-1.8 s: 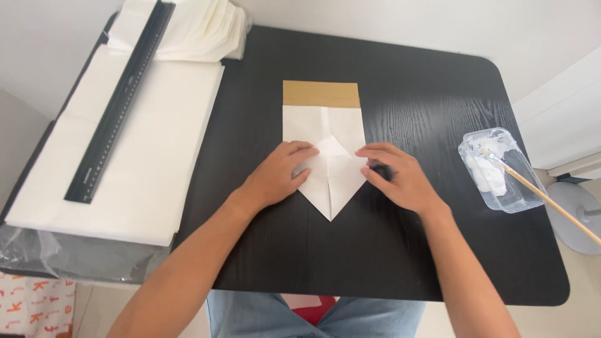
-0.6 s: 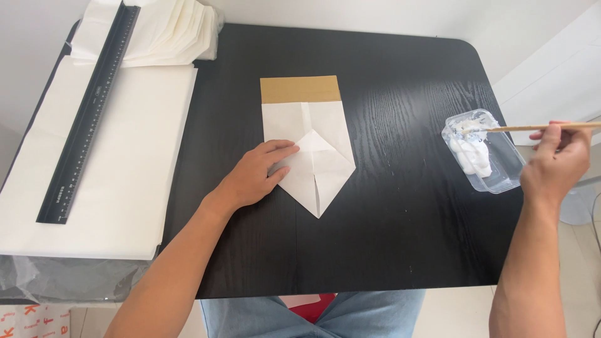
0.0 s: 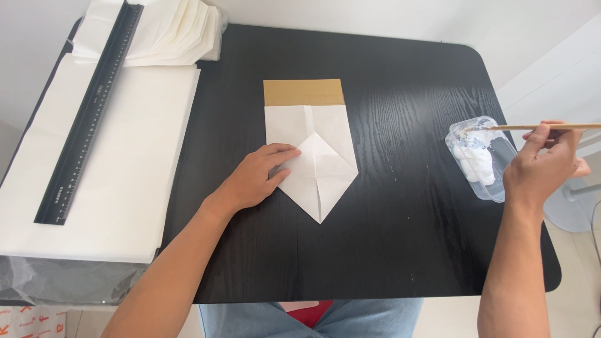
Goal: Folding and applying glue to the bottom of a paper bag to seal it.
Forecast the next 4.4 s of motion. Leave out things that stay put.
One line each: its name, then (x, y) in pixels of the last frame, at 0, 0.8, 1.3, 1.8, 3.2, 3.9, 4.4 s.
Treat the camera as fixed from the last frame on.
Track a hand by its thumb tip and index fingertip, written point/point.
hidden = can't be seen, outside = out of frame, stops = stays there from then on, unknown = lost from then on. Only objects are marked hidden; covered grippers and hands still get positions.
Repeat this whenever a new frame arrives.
wooden glue brush: (549, 127) (526, 97) (409, 148) (379, 164) (379, 163) (387, 162) (388, 165)
left hand: (286, 169)/(299, 153) (284, 166)/(299, 149) (284, 169)/(299, 146) (284, 170)/(296, 145) (284, 171)/(296, 138) (284, 172)/(294, 136) (284, 172)/(292, 135)
right hand: (548, 130)/(543, 127) (581, 123)/(557, 117) (411, 147)/(410, 144) (364, 161)/(358, 156) (363, 159)/(357, 155) (369, 156)/(364, 153) (368, 158)/(363, 153)

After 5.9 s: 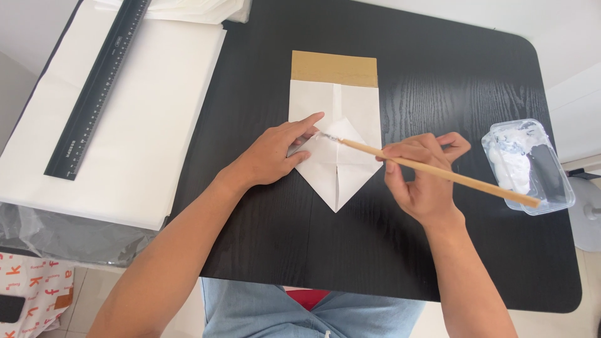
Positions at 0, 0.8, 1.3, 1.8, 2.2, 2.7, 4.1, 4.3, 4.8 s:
wooden glue brush: (424, 168) (464, 168) (450, 174) (439, 177) (452, 180) (443, 185) (488, 138) (492, 134) (495, 125)
left hand: (305, 154)/(319, 114) (306, 154)/(318, 114) (306, 155)/(317, 113) (306, 154)/(317, 113) (306, 155)/(317, 112) (306, 154)/(319, 111) (316, 152)/(326, 119) (326, 147)/(340, 115) (330, 147)/(339, 119)
right hand: (389, 158)/(382, 152) (418, 151)/(413, 142) (407, 157)/(403, 150) (396, 162)/(390, 154) (406, 159)/(402, 151) (400, 162)/(396, 166) (474, 130)/(476, 138) (481, 127)/(476, 132) (465, 123)/(459, 127)

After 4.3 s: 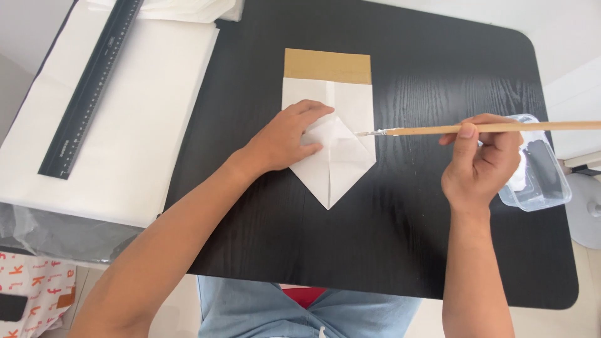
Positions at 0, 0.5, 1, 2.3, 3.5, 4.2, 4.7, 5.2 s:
wooden glue brush: (481, 129) (483, 119) (480, 118) (469, 127) (470, 127) (469, 128) (458, 128) (469, 128)
right hand: (469, 122)/(466, 127) (454, 118)/(448, 122) (452, 116)/(449, 122) (447, 120)/(437, 119) (450, 121)/(447, 125) (453, 121)/(449, 127) (443, 123)/(440, 122) (444, 122)/(442, 127)

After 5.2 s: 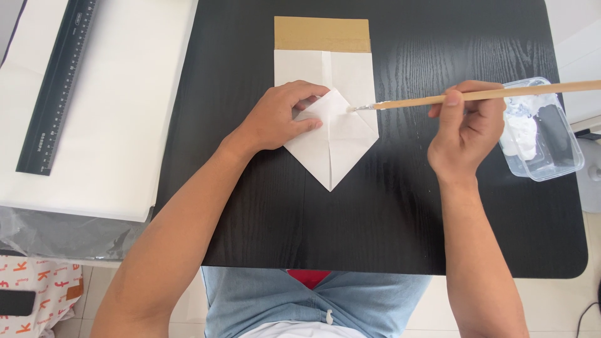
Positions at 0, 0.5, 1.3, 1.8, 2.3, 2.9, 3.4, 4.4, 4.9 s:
wooden glue brush: (484, 95) (492, 98) (511, 93) (492, 97) (485, 105) (487, 106) (485, 112) (509, 94) outside
right hand: (455, 90)/(452, 96) (468, 92)/(464, 98) (514, 88)/(496, 89) (452, 93)/(442, 94) (460, 101)/(449, 100) (460, 100)/(455, 94) (451, 106)/(444, 101) (474, 88)/(468, 96) outside

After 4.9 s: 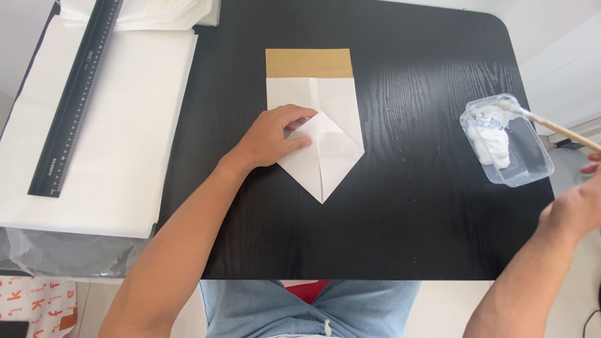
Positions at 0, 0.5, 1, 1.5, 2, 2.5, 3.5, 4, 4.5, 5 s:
wooden glue brush: (562, 131) (554, 158) (545, 170) (541, 165) stops
left hand: (309, 140)/(316, 116) (309, 140)/(315, 117) (308, 141)/(317, 118) (306, 138)/(312, 123) (305, 140)/(311, 135) (300, 143)/(310, 141) (297, 152)/(309, 151) (291, 153)/(311, 148) (280, 144)/(294, 139) (280, 148)/(294, 142)
right hand: (600, 164)/(587, 162) (583, 176)/(579, 174) (554, 200)/(553, 197) (451, 186)/(449, 190) (348, 147)/(336, 133) (350, 149)/(334, 143) (359, 152)/(335, 140) (348, 160)/(322, 165) stops

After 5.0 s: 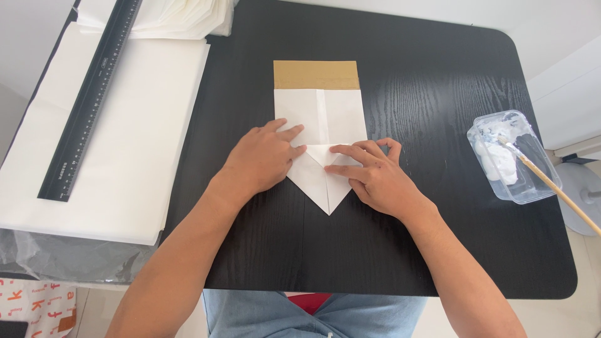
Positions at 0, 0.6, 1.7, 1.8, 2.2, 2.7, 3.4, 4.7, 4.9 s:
left hand: (288, 158)/(302, 152) (300, 165)/(316, 161) (304, 169)/(325, 164) (304, 168)/(325, 164) (303, 169)/(325, 161) (312, 143)/(317, 139) (312, 146)/(317, 143) (308, 149)/(311, 142) (305, 149)/(311, 144)
right hand: (355, 173)/(330, 175) (356, 173)/(331, 174) (371, 162)/(346, 152) (365, 167)/(339, 159) (370, 165)/(346, 151) (364, 159)/(343, 146) (333, 148)/(329, 143) (342, 147)/(338, 138) (340, 148)/(336, 140)

